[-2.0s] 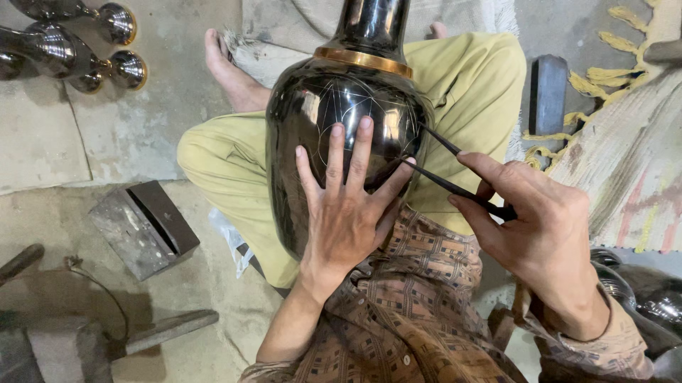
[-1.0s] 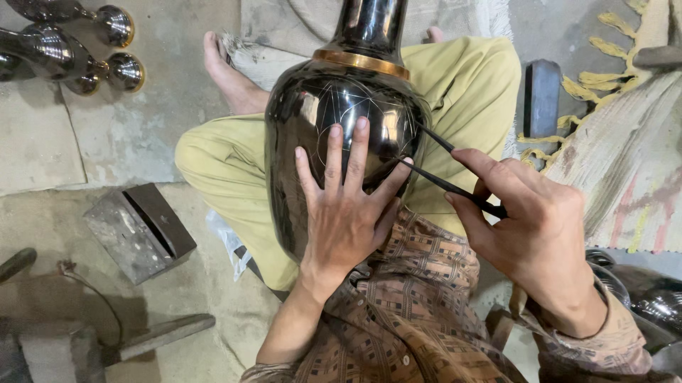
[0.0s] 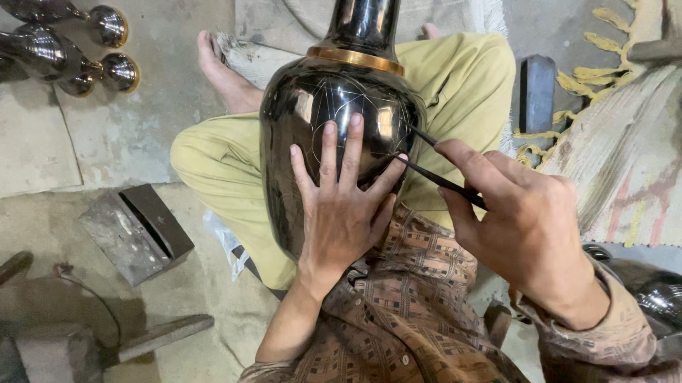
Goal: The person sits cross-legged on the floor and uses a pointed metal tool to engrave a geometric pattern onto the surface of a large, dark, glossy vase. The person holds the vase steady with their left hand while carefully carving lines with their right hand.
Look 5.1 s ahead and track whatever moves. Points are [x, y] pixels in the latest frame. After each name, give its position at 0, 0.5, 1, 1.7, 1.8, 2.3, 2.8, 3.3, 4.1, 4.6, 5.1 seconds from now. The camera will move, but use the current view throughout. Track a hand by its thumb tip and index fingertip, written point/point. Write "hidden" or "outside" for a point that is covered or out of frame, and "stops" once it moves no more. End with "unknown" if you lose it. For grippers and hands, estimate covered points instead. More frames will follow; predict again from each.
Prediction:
dark metal two-pointed divider compass: [452, 176] [419, 189] [416, 191] [415, 188] [413, 188] [428, 188] [431, 186] [435, 184] [436, 179] [437, 177] [453, 178]
left hand: [396, 195]/[405, 158] [362, 209]/[301, 138] [362, 208]/[306, 137] [361, 207]/[303, 133] [361, 207]/[303, 133] [348, 214]/[304, 130] [348, 213]/[301, 131] [347, 211]/[301, 129] [348, 211]/[303, 129] [350, 210]/[303, 128] [350, 211]/[293, 132]
right hand: [448, 190]/[443, 144] [432, 215]/[379, 187] [424, 225]/[379, 186] [427, 208]/[377, 184] [426, 210]/[376, 183] [438, 207]/[387, 188] [446, 202]/[403, 167] [437, 209]/[413, 162] [437, 193]/[415, 162] [449, 194]/[412, 163] [434, 205]/[422, 141]

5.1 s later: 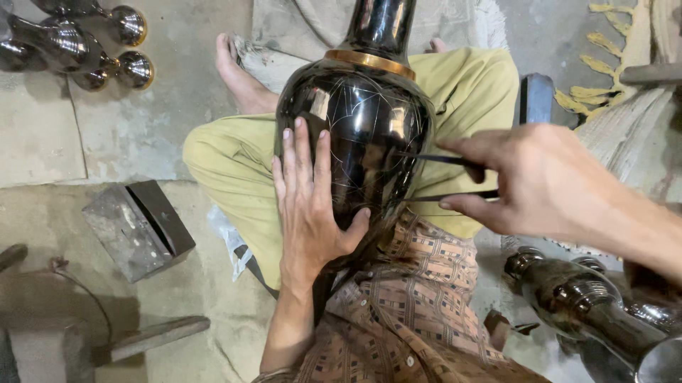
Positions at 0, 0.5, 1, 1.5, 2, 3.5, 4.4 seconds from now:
dark metal two-pointed divider compass: [467, 179] [447, 73] [453, 74] [483, 143] [475, 184] [445, 187] [427, 186]
left hand: [364, 209]/[316, 129] [297, 179]/[275, 140] [272, 165]/[301, 148] [317, 183]/[276, 140] [409, 203]/[415, 166] [384, 206]/[339, 141] [383, 203]/[331, 136]
right hand: [448, 204]/[438, 142] [433, 64]/[425, 87] [437, 80]/[436, 75] [464, 150]/[462, 138] [463, 201]/[484, 164] [454, 196]/[406, 175] [432, 219]/[390, 180]

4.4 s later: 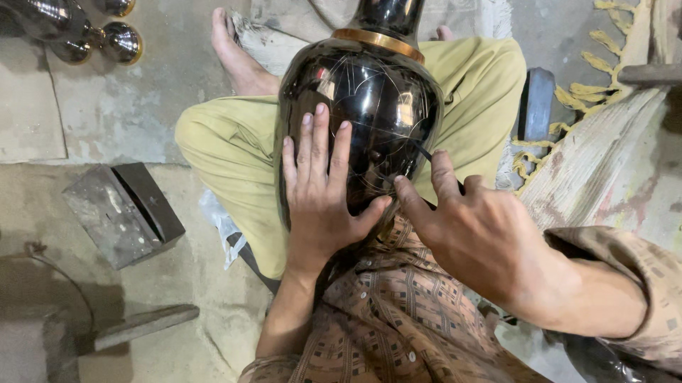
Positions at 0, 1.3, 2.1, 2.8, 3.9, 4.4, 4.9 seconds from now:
large glossy black vase with gold collar: [358, 128] [361, 128] [365, 129] [362, 132] [357, 138] [371, 137] [368, 136]
dark metal two-pointed divider compass: [437, 179] [453, 183] [466, 176] [472, 113] [482, 100] [484, 157] [490, 173]
left hand: [390, 196]/[340, 123] [383, 199]/[341, 118] [383, 200]/[341, 118] [382, 200]/[326, 119] [266, 157]/[283, 136] [400, 186]/[388, 156] [416, 192]/[431, 150]
right hand: [441, 213]/[398, 172] [470, 244]/[424, 186] [489, 180]/[441, 178] [457, 158]/[436, 75] [473, 98]/[460, 95] [472, 173]/[485, 138] [475, 187]/[491, 146]

